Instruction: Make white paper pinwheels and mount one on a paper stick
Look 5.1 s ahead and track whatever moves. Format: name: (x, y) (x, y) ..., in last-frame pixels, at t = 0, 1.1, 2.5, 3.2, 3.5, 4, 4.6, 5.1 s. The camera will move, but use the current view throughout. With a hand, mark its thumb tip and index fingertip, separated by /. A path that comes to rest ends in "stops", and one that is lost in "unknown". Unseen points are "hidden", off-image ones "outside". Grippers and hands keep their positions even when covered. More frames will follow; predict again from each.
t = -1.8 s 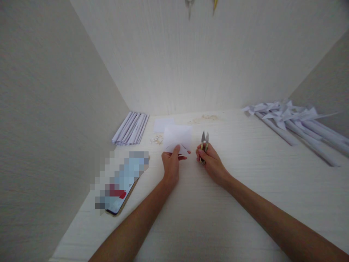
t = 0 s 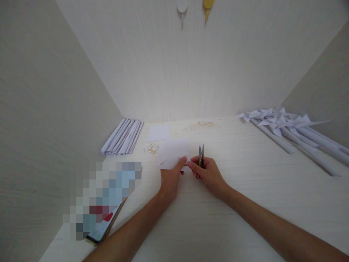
white paper square with diagonal slits: (176, 154) (175, 155) (158, 149) (157, 151) (155, 152) (159, 153) (162, 151) (160, 150)
metal thread snips: (201, 159) (201, 159) (188, 164) (192, 202) (189, 198) (178, 200) (186, 182) (193, 163)
left hand: (185, 157)/(181, 158) (185, 157)/(182, 157) (168, 148)/(170, 152) (168, 148)/(170, 150) (166, 148)/(168, 150) (170, 148)/(171, 152) (173, 152)/(176, 157) (171, 149)/(172, 151)
right hand: (185, 163)/(189, 167) (186, 162)/(188, 168) (185, 164)/(181, 165) (179, 176)/(180, 179) (181, 213)/(184, 198) (171, 203)/(182, 195) (181, 174)/(184, 177) (188, 163)/(184, 153)

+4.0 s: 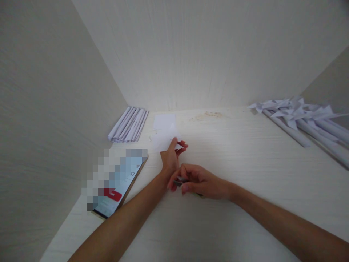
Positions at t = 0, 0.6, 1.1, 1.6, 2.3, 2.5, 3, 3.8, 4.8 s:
metal thread snips: (187, 185) (195, 169) (201, 151) (196, 153) (197, 151) (197, 152) stops
left hand: (177, 136)/(178, 140) (180, 139)/(183, 145) (178, 137)/(179, 139) (175, 136)/(177, 139) (176, 136)/(178, 139) (174, 136)/(177, 139) (178, 136)/(181, 139) stops
right hand: (180, 187)/(190, 181) (190, 161)/(193, 164) (197, 151)/(192, 141) (192, 153)/(186, 156) (194, 149)/(187, 153) (193, 148)/(188, 154) (192, 152)/(190, 161) (193, 151)/(191, 158) (193, 151)/(191, 158)

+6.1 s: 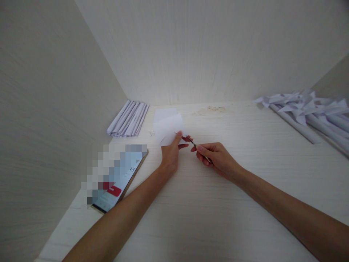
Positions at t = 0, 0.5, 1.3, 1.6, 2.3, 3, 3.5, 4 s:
white paper square with diagonal slits: (169, 130) (167, 130) (188, 131) (191, 132) (195, 135) (188, 130) (186, 130) (190, 132)
metal thread snips: (200, 150) (199, 151) (209, 144) (212, 140) (222, 136) (210, 143) stops
left hand: (182, 131)/(185, 134) (181, 131)/(182, 133) (195, 138)/(190, 133) (183, 131)/(184, 133) (201, 142)/(197, 144) (196, 138)/(190, 139) (194, 137)/(189, 136) (197, 140)/(192, 141)
right hand: (195, 147)/(196, 156) (195, 147)/(195, 157) (194, 148)/(204, 153) (197, 145)/(204, 149) (206, 138)/(213, 144) (196, 147)/(200, 152) (196, 148)/(197, 148) (195, 148)/(200, 151)

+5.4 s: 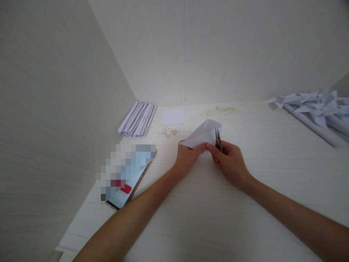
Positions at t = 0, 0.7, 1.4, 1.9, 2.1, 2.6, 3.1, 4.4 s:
white paper square with diagonal slits: (203, 135) (202, 134) (199, 133) (200, 133) (202, 135) (198, 132) stops
left hand: (208, 143)/(204, 146) (207, 142)/(204, 144) (206, 140)/(203, 136) (205, 141)/(203, 135) (206, 142)/(204, 138) (205, 141)/(203, 135) (205, 140)/(201, 137) (204, 140)/(200, 133)

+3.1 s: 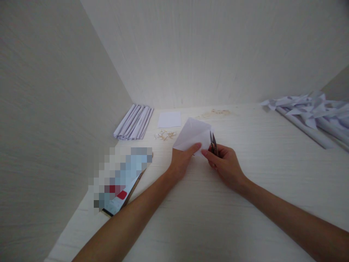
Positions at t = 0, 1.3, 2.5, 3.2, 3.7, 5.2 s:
white paper square with diagonal slits: (193, 135) (193, 137) (193, 137) (192, 137) (195, 137) (176, 132)
metal thread snips: (214, 146) (213, 146) (213, 145) (213, 145) (216, 145) (203, 157)
left hand: (200, 143)/(197, 140) (200, 144)/(196, 136) (200, 144)/(197, 134) (200, 143)/(192, 133) (201, 144)/(197, 139) (186, 135)/(184, 133)
right hand: (201, 151)/(209, 159) (202, 148)/(210, 158) (202, 147)/(210, 158) (202, 148)/(210, 158) (204, 149)/(210, 158) (198, 153)/(196, 159)

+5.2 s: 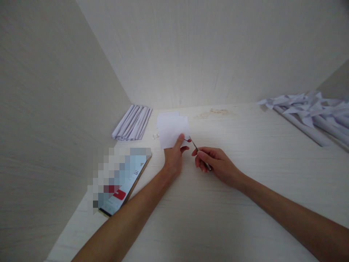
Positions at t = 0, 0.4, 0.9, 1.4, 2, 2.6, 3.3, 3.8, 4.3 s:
white paper square with diagonal slits: (174, 132) (175, 132) (175, 132) (176, 132) (176, 132) (174, 132) (190, 134) (195, 138) (201, 137)
metal thread snips: (201, 156) (202, 155) (202, 155) (202, 156) (202, 156) (201, 155) (212, 147) (226, 139) (225, 139)
left hand: (184, 134)/(182, 133) (185, 134)/(184, 134) (185, 134)/(185, 135) (186, 135)/(185, 134) (186, 134)/(185, 134) (185, 135)/(184, 134) (195, 139)/(192, 138) (195, 139)/(194, 141) (200, 143)/(199, 146)
right hand: (196, 152)/(194, 158) (196, 152)/(195, 160) (196, 153)/(195, 161) (196, 153)/(195, 160) (197, 153)/(196, 160) (197, 153)/(194, 160) (197, 152)/(201, 155) (211, 140)/(216, 142) (209, 141)/(216, 145)

